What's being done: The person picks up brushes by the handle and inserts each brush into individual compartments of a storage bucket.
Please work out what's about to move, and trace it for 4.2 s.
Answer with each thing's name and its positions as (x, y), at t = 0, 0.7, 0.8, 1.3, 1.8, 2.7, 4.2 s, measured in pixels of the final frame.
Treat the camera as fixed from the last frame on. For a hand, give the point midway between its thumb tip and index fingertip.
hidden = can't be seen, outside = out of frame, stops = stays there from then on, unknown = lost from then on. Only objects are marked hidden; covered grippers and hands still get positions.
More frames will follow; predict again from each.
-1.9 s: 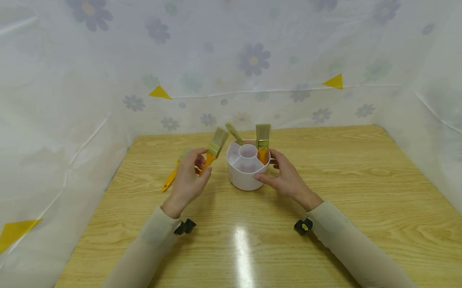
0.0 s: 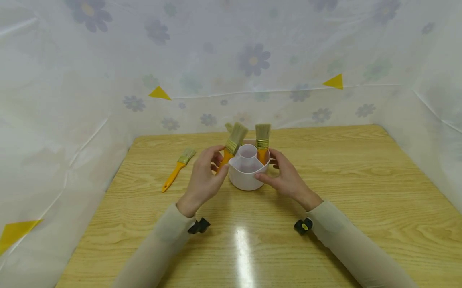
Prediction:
paintbrush with orange handle: (228, 156) (232, 154) (233, 153) (238, 146) (242, 140) (247, 129) (251, 127)
left hand: (229, 157) (234, 154) (234, 153) (239, 148) (242, 142) (248, 130) (252, 126)

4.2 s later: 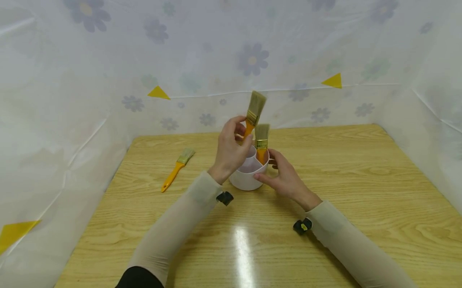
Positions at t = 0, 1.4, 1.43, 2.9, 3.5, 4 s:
paintbrush with orange handle: (249, 127) (249, 137) (249, 137) (249, 143) (250, 145) (250, 148)
left hand: (251, 126) (253, 134) (253, 134) (254, 139) (254, 140) (255, 143)

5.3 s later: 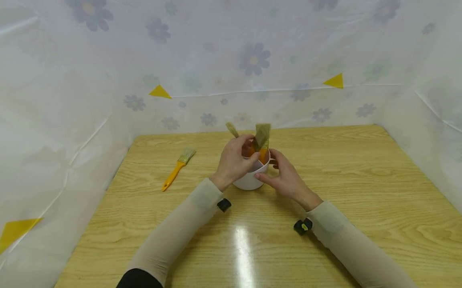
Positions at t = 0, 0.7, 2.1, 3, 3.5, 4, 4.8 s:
left hand: (259, 146) (258, 147) (258, 148) (253, 149) (248, 153) (237, 155) (224, 160)

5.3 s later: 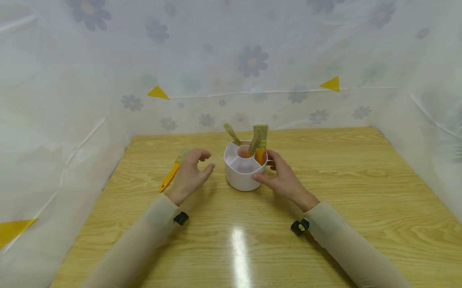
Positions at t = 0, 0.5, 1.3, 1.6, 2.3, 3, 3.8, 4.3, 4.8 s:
paintbrush with orange handle: (176, 166) (176, 166) (176, 166) (176, 166) (177, 164) (177, 165) (178, 165) (182, 165) (187, 164)
left hand: (214, 161) (205, 160) (191, 159) (189, 159) (185, 159) (183, 161) (183, 161) (187, 161) (194, 161)

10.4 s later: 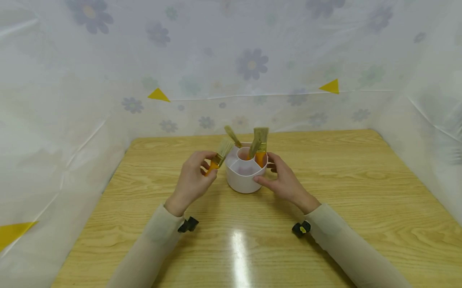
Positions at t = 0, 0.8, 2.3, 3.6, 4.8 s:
paintbrush with orange handle: (214, 166) (219, 166) (223, 168) (233, 161) (243, 152)
left hand: (218, 163) (224, 164) (228, 164) (238, 157) (248, 146)

